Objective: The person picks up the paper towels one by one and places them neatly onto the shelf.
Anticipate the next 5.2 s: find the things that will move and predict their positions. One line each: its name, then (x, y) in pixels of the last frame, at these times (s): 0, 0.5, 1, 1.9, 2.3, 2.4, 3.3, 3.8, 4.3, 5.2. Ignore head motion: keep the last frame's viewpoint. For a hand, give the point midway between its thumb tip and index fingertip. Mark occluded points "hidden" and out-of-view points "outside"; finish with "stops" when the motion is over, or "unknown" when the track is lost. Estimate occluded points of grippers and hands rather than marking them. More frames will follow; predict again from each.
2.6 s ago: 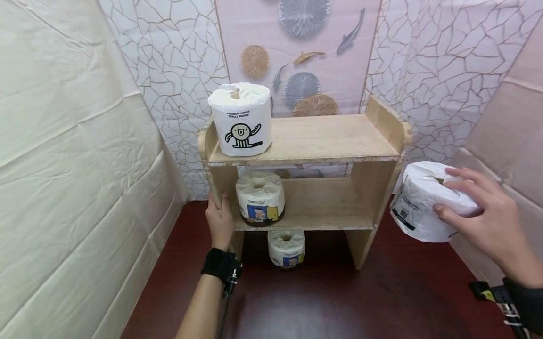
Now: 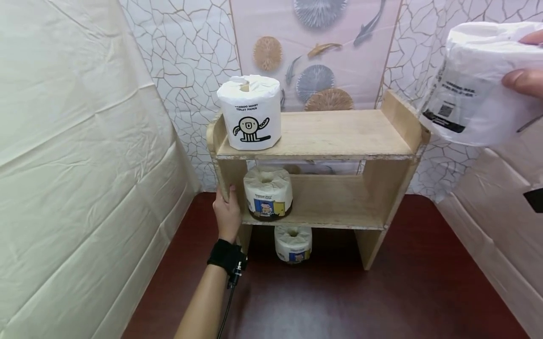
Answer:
white wrapped toilet paper roll with black cartoon print: hidden (442, 83) (400, 95) (375, 113) (373, 113) (371, 114) (367, 113) (366, 113) (370, 113) (368, 107)

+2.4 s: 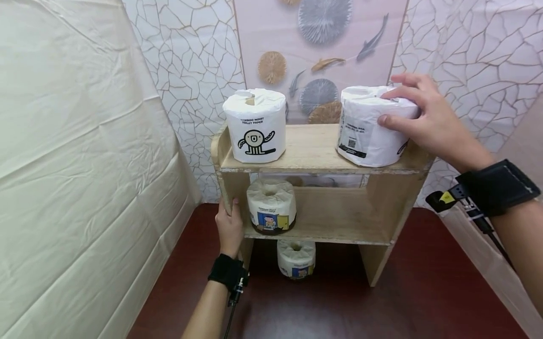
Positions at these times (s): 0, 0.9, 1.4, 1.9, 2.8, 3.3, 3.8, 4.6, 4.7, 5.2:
right hand: (384, 112) (372, 94) (356, 101) (355, 107) (357, 97) (353, 95) (358, 96) (367, 105) stops

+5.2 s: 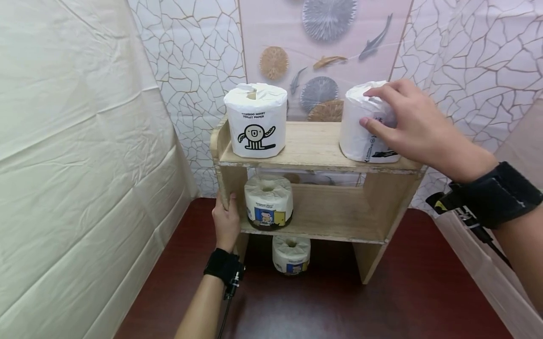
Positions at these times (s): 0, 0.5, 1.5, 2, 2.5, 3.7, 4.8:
white wrapped toilet paper roll with black cartoon print: (374, 122) (373, 123) (374, 124) (374, 123) (368, 121) stops
right hand: (368, 109) (365, 102) (362, 109) (363, 100) (360, 97) (361, 104) (364, 109)

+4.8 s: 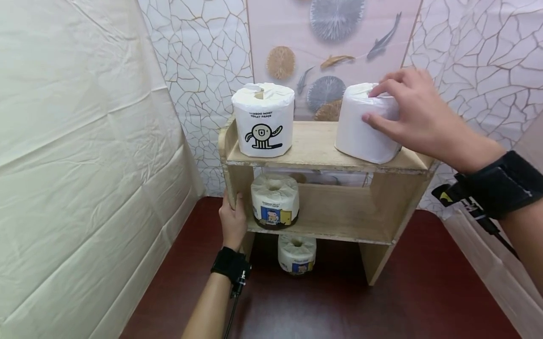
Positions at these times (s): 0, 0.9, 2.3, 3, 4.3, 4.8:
right hand: (372, 109) (356, 97) (360, 103) (365, 102) (371, 108) (371, 101)

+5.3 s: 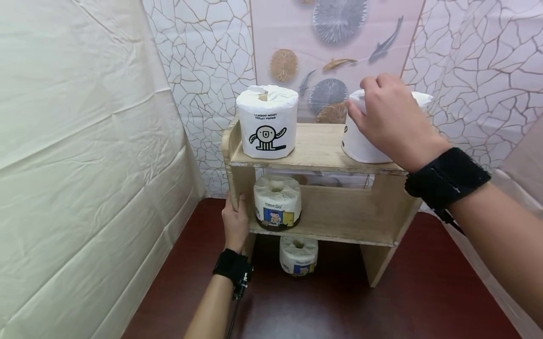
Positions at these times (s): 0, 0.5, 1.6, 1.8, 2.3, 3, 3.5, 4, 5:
right hand: (362, 99) (362, 101) (369, 96) (368, 98) (366, 100) (376, 103) (375, 107) (359, 101) (365, 104)

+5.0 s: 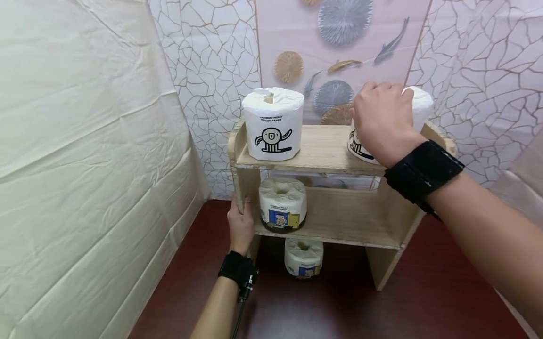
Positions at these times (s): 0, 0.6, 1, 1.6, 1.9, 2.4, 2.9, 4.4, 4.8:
right hand: (371, 106) (377, 103) (378, 98) (377, 102) (379, 102) (381, 105) (384, 108) (399, 113) (414, 111)

